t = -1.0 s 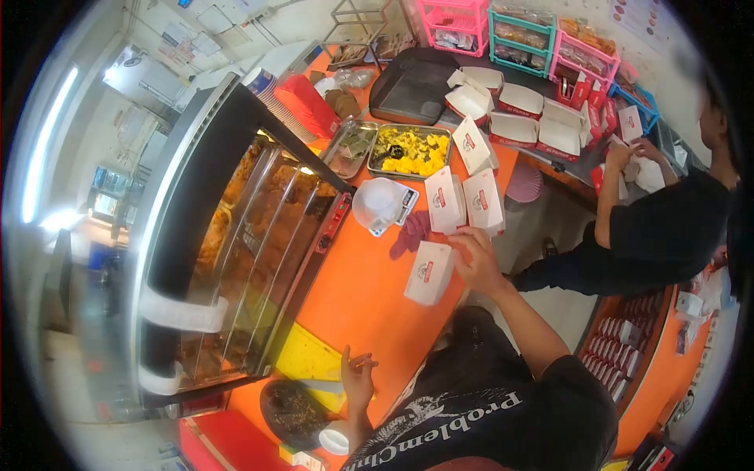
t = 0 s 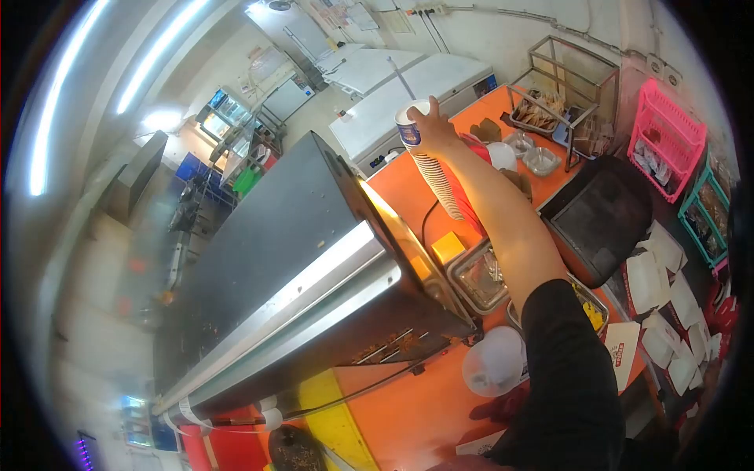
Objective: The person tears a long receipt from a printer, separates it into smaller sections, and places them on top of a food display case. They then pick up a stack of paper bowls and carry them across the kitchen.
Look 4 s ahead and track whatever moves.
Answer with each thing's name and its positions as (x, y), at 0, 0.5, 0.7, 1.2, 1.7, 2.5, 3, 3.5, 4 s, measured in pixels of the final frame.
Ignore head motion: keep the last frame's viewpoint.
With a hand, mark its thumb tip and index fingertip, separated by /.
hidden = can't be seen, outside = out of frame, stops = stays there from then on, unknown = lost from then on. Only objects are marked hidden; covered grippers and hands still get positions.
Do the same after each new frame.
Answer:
blue and white paper bowl: (415, 121) (431, 85) (526, 264) outside outside outside outside (181, 458) (166, 403)
blue and white paper bowl: hidden hidden hidden hidden outside outside outside (184, 452) (174, 397)
left hand: (414, 463)/(393, 452) outside/(390, 468) outside/(382, 470) outside outside outside outside (182, 454)/(190, 453) (172, 399)/(180, 400)
right hand: (419, 153)/(409, 115) (438, 106)/(457, 86) (594, 227)/(562, 168) outside outside outside outside (185, 456)/(191, 454) (174, 402)/(177, 400)

